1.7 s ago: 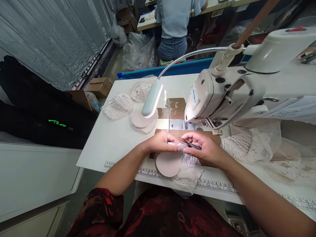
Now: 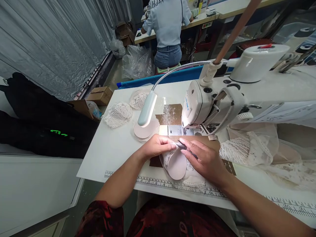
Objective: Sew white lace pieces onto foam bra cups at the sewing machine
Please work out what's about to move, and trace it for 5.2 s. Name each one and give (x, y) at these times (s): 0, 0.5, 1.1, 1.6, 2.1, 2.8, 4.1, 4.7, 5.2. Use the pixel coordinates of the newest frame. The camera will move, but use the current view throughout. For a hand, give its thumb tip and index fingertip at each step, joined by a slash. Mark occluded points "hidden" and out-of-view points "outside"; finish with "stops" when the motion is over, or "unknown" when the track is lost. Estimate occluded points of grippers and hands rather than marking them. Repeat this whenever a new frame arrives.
black thread snips: (187, 149) (188, 146) (192, 150) (187, 150) (187, 150) (191, 149) (189, 151) (193, 147) (188, 149)
left hand: (178, 146)/(175, 151) (177, 149)/(174, 153) (179, 148)/(174, 151) (178, 147)/(174, 151) (180, 147)/(174, 152) (178, 149)/(176, 149) (176, 147)/(173, 140) (175, 141)/(172, 147) (175, 145)/(173, 150)
right hand: (184, 151)/(179, 138) (186, 149)/(181, 138) (186, 151)/(181, 139) (185, 151)/(182, 139) (184, 154)/(179, 142) (187, 150)/(184, 142) (181, 151)/(183, 154) (186, 148)/(185, 141) (183, 149)/(182, 149)

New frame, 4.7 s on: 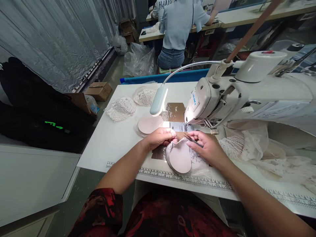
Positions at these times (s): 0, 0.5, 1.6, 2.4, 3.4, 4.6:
foam bra cup with white lace: (182, 157) (181, 160) (185, 158) (176, 145) (177, 144) (175, 136)
black thread snips: (195, 141) (191, 142) hidden (231, 148) stops
left hand: (179, 134)/(175, 140) (180, 137)/(176, 143) (177, 146)/(173, 143) (181, 126)/(180, 125) (182, 138)/(184, 128) (179, 133)/(178, 131)
right hand: (188, 141)/(186, 136) (186, 142)/(184, 142) (192, 146)/(188, 145) (189, 144)/(187, 141) (191, 141)/(189, 136) (197, 144)/(187, 140)

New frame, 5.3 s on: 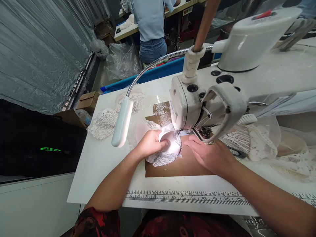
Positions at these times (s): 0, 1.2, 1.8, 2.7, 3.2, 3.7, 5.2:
foam bra cup with white lace: (167, 145) (165, 143) (165, 141) (165, 137) (164, 138) (152, 155) (180, 205)
black thread snips: (236, 152) (236, 152) (236, 152) (236, 152) hidden hidden (189, 171)
left hand: (168, 141)/(167, 141) (168, 137)/(167, 135) (167, 135)/(167, 132) (164, 131)/(165, 126) (158, 131)/(159, 128) (147, 145)/(147, 136) (177, 176)/(179, 172)
right hand: (194, 145)/(185, 144) (194, 143)/(182, 139) (191, 143)/(181, 139) (191, 145)/(182, 141) (201, 141)/(199, 142) unknown

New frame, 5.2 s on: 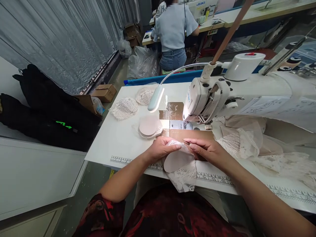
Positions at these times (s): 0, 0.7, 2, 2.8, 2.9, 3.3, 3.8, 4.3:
foam bra cup with white lace: (180, 165) (178, 162) (201, 162) stops
foam bra cup with white lace: (150, 126) (150, 126) (167, 147) (173, 152) (173, 152) (170, 151) (169, 154) (168, 156)
black thread snips: (192, 144) (193, 145) (188, 136) (185, 132) (186, 131) (186, 132) (181, 135) (179, 135)
left hand: (181, 146)/(182, 149) (171, 136)/(170, 135) (165, 132)/(162, 133) (179, 138)/(171, 137) (179, 138)/(172, 138) (177, 134)/(177, 137) (178, 137)/(177, 139) (179, 141)/(170, 144)
right hand: (191, 144)/(184, 141) (184, 146)/(180, 138) (182, 142)/(179, 139) (178, 134)/(179, 137) (180, 132)/(182, 137) (185, 133)/(180, 131) (181, 136)/(178, 137) (178, 137)/(176, 139)

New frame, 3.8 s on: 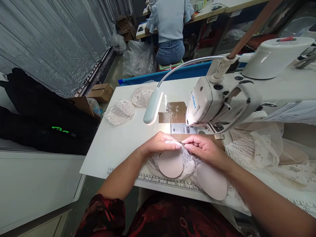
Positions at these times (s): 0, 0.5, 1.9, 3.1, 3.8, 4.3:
foam bra cup with white lace: (172, 163) (170, 166) hidden hidden (251, 188) (158, 178)
black thread snips: (185, 144) (182, 145) hidden hidden outside (238, 167)
left hand: (181, 148)/(180, 148) (184, 153)/(173, 155) (129, 117)/(126, 107) (291, 179)/(280, 168) (245, 230)/(232, 227) (162, 169)/(164, 152)
right hand: (185, 146)/(181, 145) (181, 146)/(179, 148) (157, 129)/(148, 126) outside (283, 196)/(265, 191) (240, 162)/(221, 149)

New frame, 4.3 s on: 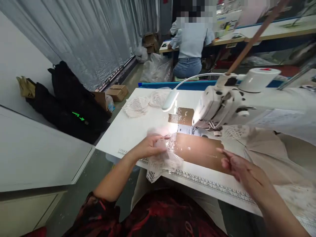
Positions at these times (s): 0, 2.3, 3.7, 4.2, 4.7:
foam bra cup with white lace: hidden (224, 158) (190, 176) (191, 167) (189, 168)
foam bra cup with white lace: (162, 157) (133, 132) stops
black thread snips: (227, 157) hidden (242, 167) stops
left hand: (167, 148)/(170, 140) (161, 169)/(164, 145) (191, 173)/(189, 174) (169, 151)/(184, 158) (174, 184)/(167, 185)
right hand: (231, 157)/(218, 148) (197, 186)/(193, 186) (205, 167)/(194, 169) (208, 166)/(205, 172) (209, 161)/(202, 169)

